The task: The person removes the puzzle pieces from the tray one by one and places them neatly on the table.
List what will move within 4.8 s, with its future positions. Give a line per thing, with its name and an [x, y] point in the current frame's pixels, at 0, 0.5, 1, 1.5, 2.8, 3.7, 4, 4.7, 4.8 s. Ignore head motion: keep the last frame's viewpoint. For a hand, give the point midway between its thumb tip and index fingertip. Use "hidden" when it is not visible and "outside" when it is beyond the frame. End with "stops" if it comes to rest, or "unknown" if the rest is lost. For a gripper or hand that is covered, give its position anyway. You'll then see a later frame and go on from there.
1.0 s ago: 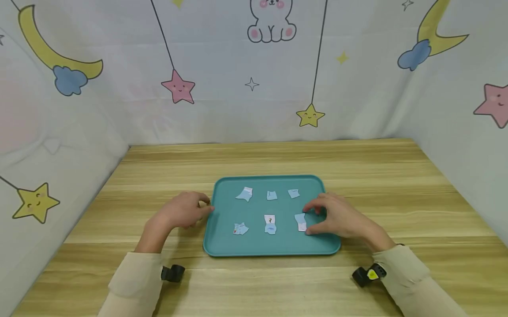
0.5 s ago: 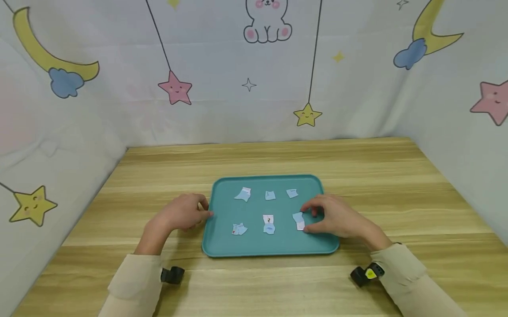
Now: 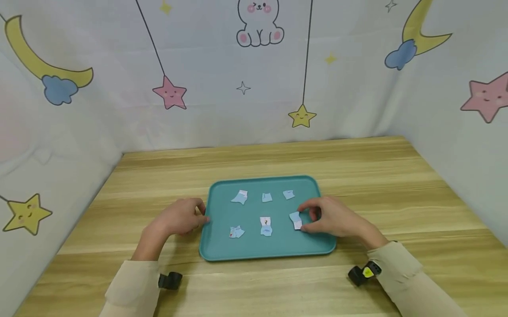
light blue and white puzzle piece: [296, 220] [299, 214] [304, 209] [313, 204] [331, 193] [330, 187] stops
right hand: [295, 220] [298, 214] [303, 208] [311, 202] [328, 192] [328, 186] stops

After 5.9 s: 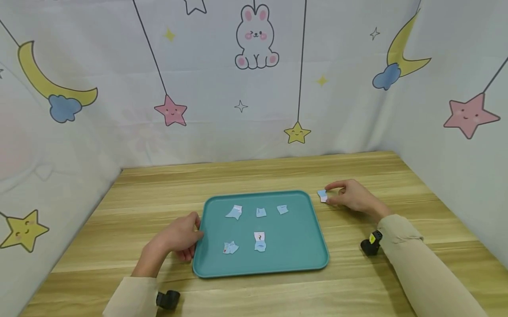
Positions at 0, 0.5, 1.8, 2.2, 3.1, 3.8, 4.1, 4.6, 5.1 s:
right hand: [320, 194] [318, 194] [320, 192] [316, 195] [291, 211] [279, 221] [273, 226] [266, 234] [262, 238]

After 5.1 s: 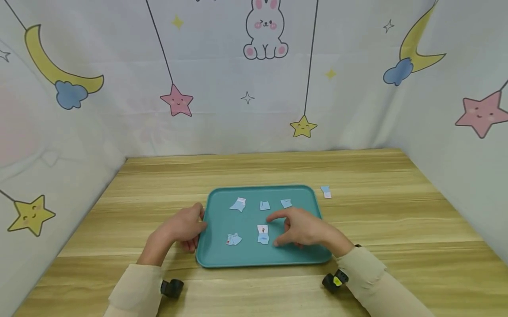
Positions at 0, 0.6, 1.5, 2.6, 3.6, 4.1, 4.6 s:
blue and white puzzle piece with red mark: [263, 234] [263, 234] [263, 234] [265, 236] [280, 227] [289, 223] [300, 214]
right hand: [266, 231] [261, 232] [259, 233] [259, 236] [275, 227] [284, 221] [295, 214]

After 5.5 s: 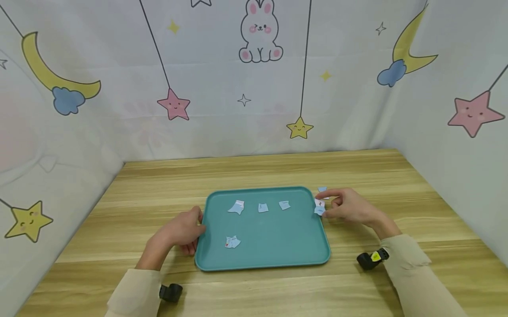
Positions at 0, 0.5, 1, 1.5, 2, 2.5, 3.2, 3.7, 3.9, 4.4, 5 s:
blue and white puzzle piece with red mark: [320, 207] [325, 205] [329, 205] [331, 205] [335, 202] [340, 200] [343, 197] [346, 195] stops
right hand: [314, 206] [319, 205] [323, 204] [325, 204] [330, 201] [333, 200] [337, 196] [340, 194] stops

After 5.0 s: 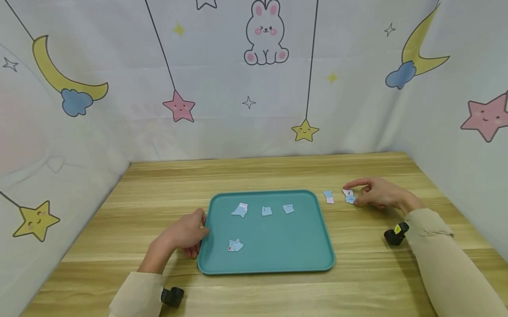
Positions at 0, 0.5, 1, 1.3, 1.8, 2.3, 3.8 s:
right hand: [343, 195] [343, 192] [336, 187] [328, 187] [315, 193] [301, 205] [267, 229]

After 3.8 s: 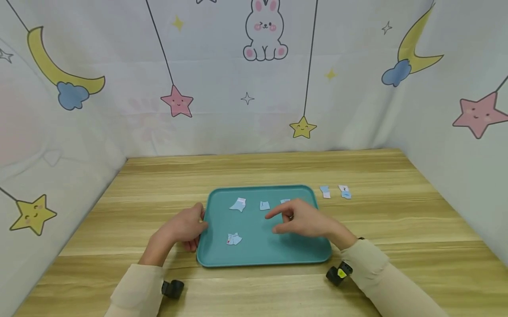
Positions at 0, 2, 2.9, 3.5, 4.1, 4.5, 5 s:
jagged light blue puzzle piece: [234, 239] [234, 239] [234, 239] [234, 240] [236, 239] [243, 232] [251, 230]
right hand: [266, 223] [241, 235] [235, 236] [235, 237] [237, 236] [243, 231] [251, 230]

